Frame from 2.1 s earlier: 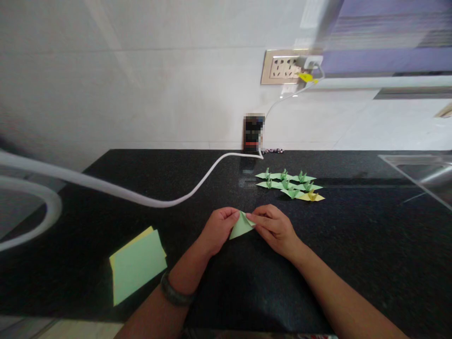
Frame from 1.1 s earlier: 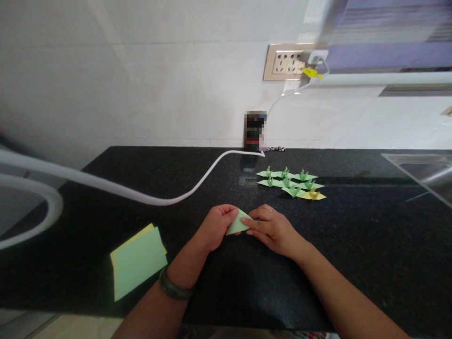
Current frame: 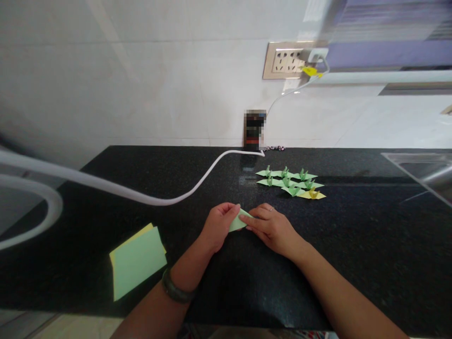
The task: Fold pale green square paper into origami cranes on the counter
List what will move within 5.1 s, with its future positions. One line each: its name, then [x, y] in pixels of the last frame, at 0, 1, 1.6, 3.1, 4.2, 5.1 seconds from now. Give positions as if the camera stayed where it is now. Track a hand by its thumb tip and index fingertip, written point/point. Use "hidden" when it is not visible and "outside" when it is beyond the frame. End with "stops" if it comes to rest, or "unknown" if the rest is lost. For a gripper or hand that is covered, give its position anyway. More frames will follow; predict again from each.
folded pale green paper: [239, 220] [246, 230] [246, 228] [248, 226] [252, 227] [260, 219]
left hand: [240, 208]/[242, 213] [248, 216]/[247, 223] [247, 215]/[246, 220] [247, 216]/[244, 220] [249, 220]/[249, 225] [246, 217]/[249, 227]
right hand: [252, 229]/[240, 217] [251, 222]/[250, 228] [252, 224]/[257, 232] [253, 228]/[258, 238] [255, 219]/[254, 228] [266, 210]/[265, 217]

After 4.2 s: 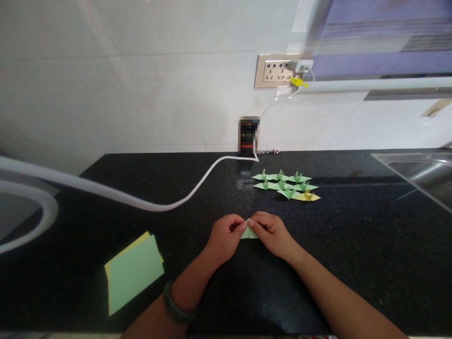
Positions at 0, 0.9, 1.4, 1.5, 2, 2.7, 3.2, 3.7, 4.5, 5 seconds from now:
folded pale green paper: [249, 231] [256, 222] [259, 218] [270, 208] [247, 216] [251, 217] [251, 225] [251, 225] [251, 224] [250, 220]
left hand: [246, 224]/[246, 229] [242, 222]/[246, 231] [240, 221]/[242, 228] [239, 219]/[240, 225] [254, 229]/[259, 229] [243, 217]/[243, 228] [244, 219]/[247, 232] [244, 219]/[246, 232] [244, 219]/[247, 232] [243, 218]/[246, 225]
right hand: [251, 223]/[250, 232] [261, 213]/[261, 220] [267, 208]/[267, 214] [277, 201]/[275, 205] [261, 220]/[257, 215] [262, 213]/[255, 214] [256, 223]/[251, 223] stops

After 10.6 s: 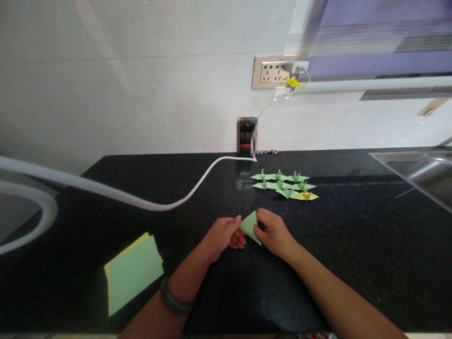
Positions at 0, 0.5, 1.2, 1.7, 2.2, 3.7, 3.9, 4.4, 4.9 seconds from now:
left hand: [242, 215]/[246, 233] [245, 219]/[248, 236] [246, 219]/[248, 236] [244, 219]/[249, 235] [240, 215]/[242, 227] [251, 231]/[249, 238] [251, 229]/[249, 237] [249, 227]/[248, 238] [245, 221]/[241, 238]
right hand: [257, 225]/[259, 230] [253, 228]/[251, 230] [253, 230]/[248, 228] [256, 232]/[247, 226] [256, 215]/[252, 222] [249, 223]/[251, 227] [250, 221]/[252, 229] stops

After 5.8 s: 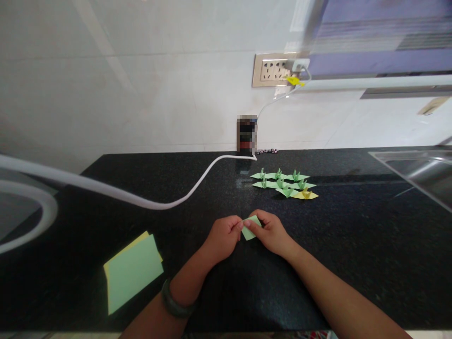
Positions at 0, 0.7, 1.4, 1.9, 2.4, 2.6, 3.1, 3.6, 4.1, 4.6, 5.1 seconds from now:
folded pale green paper: [251, 228] [252, 229] [244, 236] [251, 227] [260, 216] [246, 234] [243, 224] [250, 228] [248, 219] [243, 220] [243, 217]
left hand: [243, 223]/[242, 236] [244, 224]/[242, 237] [242, 222]/[241, 228] [244, 223]/[242, 231] [242, 219]/[242, 225] [244, 221]/[244, 225] [237, 214]/[236, 220] [249, 225]/[249, 230] [247, 223]/[249, 224] [240, 214]/[244, 213] [240, 215]/[243, 213]
right hand: [247, 222]/[249, 225] [261, 207]/[259, 214] [248, 225]/[249, 231] [254, 217]/[254, 222] [259, 211]/[259, 218] [246, 227]/[253, 235] [247, 224]/[254, 231] [251, 218]/[250, 218] [253, 215]/[252, 216] stops

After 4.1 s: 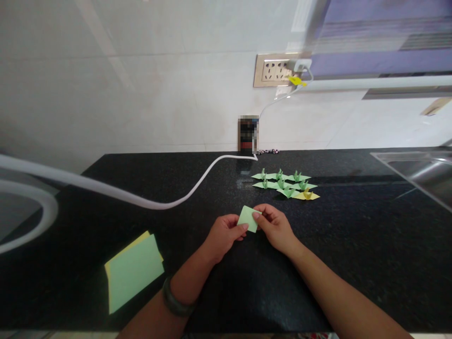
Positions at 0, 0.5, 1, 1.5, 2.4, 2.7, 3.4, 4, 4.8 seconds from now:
folded pale green paper: [249, 219] [244, 220] [244, 217] [242, 216] [240, 215] [243, 216] [245, 221] [244, 224] [242, 230]
left hand: [248, 223]/[250, 224] [241, 215]/[245, 214] [240, 216]/[244, 213] [239, 214]/[242, 212] [237, 213]/[240, 212] [238, 214]/[241, 213] [241, 215]/[245, 214] [239, 215]/[243, 219] [239, 214]/[243, 222]
right hand: [254, 215]/[252, 216] [251, 218]/[255, 216] [253, 216]/[255, 214] [254, 220]/[253, 213] [254, 220]/[251, 213] [251, 222]/[250, 220] [252, 223]/[241, 214] [251, 226]/[240, 215] [247, 232]/[239, 234]

